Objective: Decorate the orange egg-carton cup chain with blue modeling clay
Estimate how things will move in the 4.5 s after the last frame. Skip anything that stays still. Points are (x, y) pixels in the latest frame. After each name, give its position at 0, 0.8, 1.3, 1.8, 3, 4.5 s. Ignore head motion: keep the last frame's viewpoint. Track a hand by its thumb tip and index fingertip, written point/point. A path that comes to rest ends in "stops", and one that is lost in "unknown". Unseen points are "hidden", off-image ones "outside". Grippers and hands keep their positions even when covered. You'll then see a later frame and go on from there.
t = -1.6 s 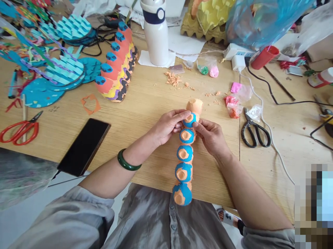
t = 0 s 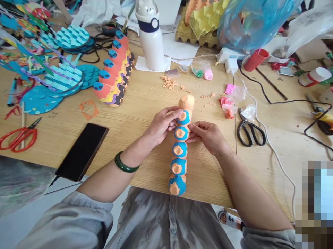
orange egg-carton cup chain: (180, 147) (183, 152) (179, 150) (186, 150) (182, 153) (181, 152)
left hand: (186, 110)/(181, 112) (190, 115)/(185, 114) (187, 112)/(185, 112) (188, 112)/(190, 113) (188, 116)/(188, 117) (185, 117)/(179, 115)
right hand: (187, 124)/(189, 130) (198, 118)/(193, 117) (201, 125)/(186, 114) (200, 115)/(193, 120) (195, 120)/(189, 125) (196, 121)/(190, 118)

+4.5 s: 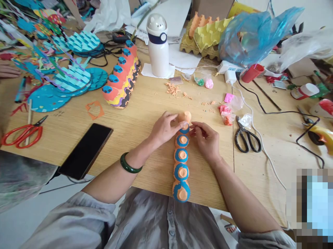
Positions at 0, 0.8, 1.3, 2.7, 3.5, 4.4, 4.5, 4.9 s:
orange egg-carton cup chain: (182, 156) (180, 155) (180, 155) (180, 155) (179, 155) (190, 160) stops
blue clay lump: hidden (192, 126) (190, 125) (190, 130) hidden hidden hidden (179, 130)
left hand: (187, 122)/(181, 120) (197, 128)/(199, 121) (196, 125)/(194, 124) (195, 124)/(192, 124) (186, 118)/(180, 125) (195, 127)/(191, 129) (194, 125)/(190, 129) (192, 123)/(188, 127)
right hand: (197, 127)/(191, 124) (194, 129)/(192, 128) (195, 130)/(194, 131) (193, 130)/(192, 130) (195, 124)/(195, 126) (196, 129)/(197, 129) stops

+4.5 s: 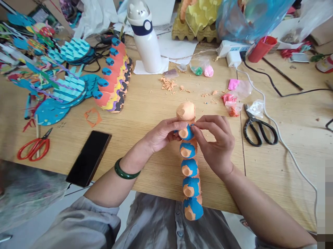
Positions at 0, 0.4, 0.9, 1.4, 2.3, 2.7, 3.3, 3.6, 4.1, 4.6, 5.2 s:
orange egg-carton cup chain: (189, 162) (189, 160) (188, 159) (189, 159) (186, 160) (190, 159) (188, 158) (187, 158) (182, 161) (185, 159) (190, 164)
left hand: (190, 122)/(187, 127) (188, 120)/(185, 125) (187, 119)/(185, 125) (187, 119)/(185, 125) (187, 122)/(184, 127) (182, 107)/(185, 124) (189, 121)/(186, 129) (188, 121)/(185, 129) (186, 124)/(184, 130) (186, 118)/(184, 127) (191, 125)/(188, 131)
right hand: (194, 126)/(192, 127) (196, 124)/(192, 127) (193, 127)/(194, 131) (194, 127)/(193, 131) (192, 122)/(190, 132) (191, 123)/(187, 129) (189, 124)/(191, 131) (191, 122)/(187, 131) (181, 132)/(182, 134) (190, 124)/(184, 129) (191, 123)/(182, 131)

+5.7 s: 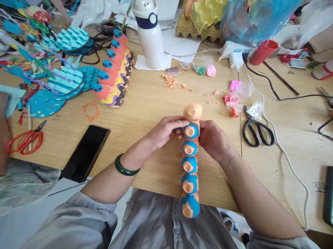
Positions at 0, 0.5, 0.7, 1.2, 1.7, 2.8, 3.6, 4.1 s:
orange egg-carton cup chain: (190, 160) (189, 159) (188, 158) (182, 156) (182, 156) (185, 155) (182, 145) (182, 145)
blue clay lump: hidden (177, 127) (175, 125) (174, 125) hidden hidden (166, 114) (179, 116)
left hand: (193, 122)/(190, 128) (190, 119)/(185, 126) (188, 116)/(180, 123) (187, 114)/(179, 119) (186, 114)/(180, 119) (186, 113)/(179, 119) (170, 110)/(174, 108) (183, 106)/(186, 108)
right hand: (195, 122)/(187, 130) (196, 118)/(188, 128) (193, 123)/(189, 131) (194, 127)/(190, 130) (191, 127)/(189, 130) (191, 126)/(188, 128) (193, 125)/(189, 121) (196, 124)/(192, 115)

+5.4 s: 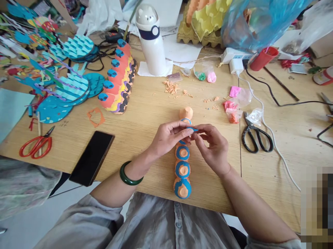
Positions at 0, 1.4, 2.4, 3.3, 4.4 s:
blue clay lump: (191, 129) (191, 130) (176, 120) (175, 134) (174, 134)
small blue clay strip: hidden hidden (200, 123) (195, 130) (194, 130)
left hand: (195, 131)/(194, 128) (194, 134)/(194, 127) (180, 123)/(181, 117) (192, 129)/(194, 129) (193, 128)/(191, 133)
right hand: (194, 135)/(193, 129) (196, 129)/(195, 134) (209, 119)/(199, 126) (198, 126)/(192, 137) (192, 131)/(194, 128)

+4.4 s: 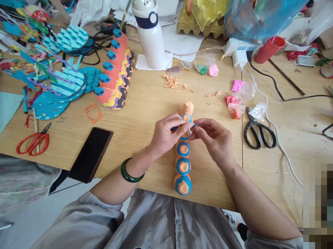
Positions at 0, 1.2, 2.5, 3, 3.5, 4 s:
orange egg-carton cup chain: (183, 149) (181, 158) (199, 172) stops
left hand: (194, 123)/(192, 128) (180, 111)/(178, 115) (190, 122)/(187, 127) (194, 121)/(188, 127) (192, 121)/(187, 129) (190, 116)/(183, 127)
right hand: (193, 126)/(195, 123) (197, 121)/(196, 123) (197, 125)/(196, 127) (194, 127)/(193, 129) (197, 129)/(194, 133) (199, 125)/(196, 133)

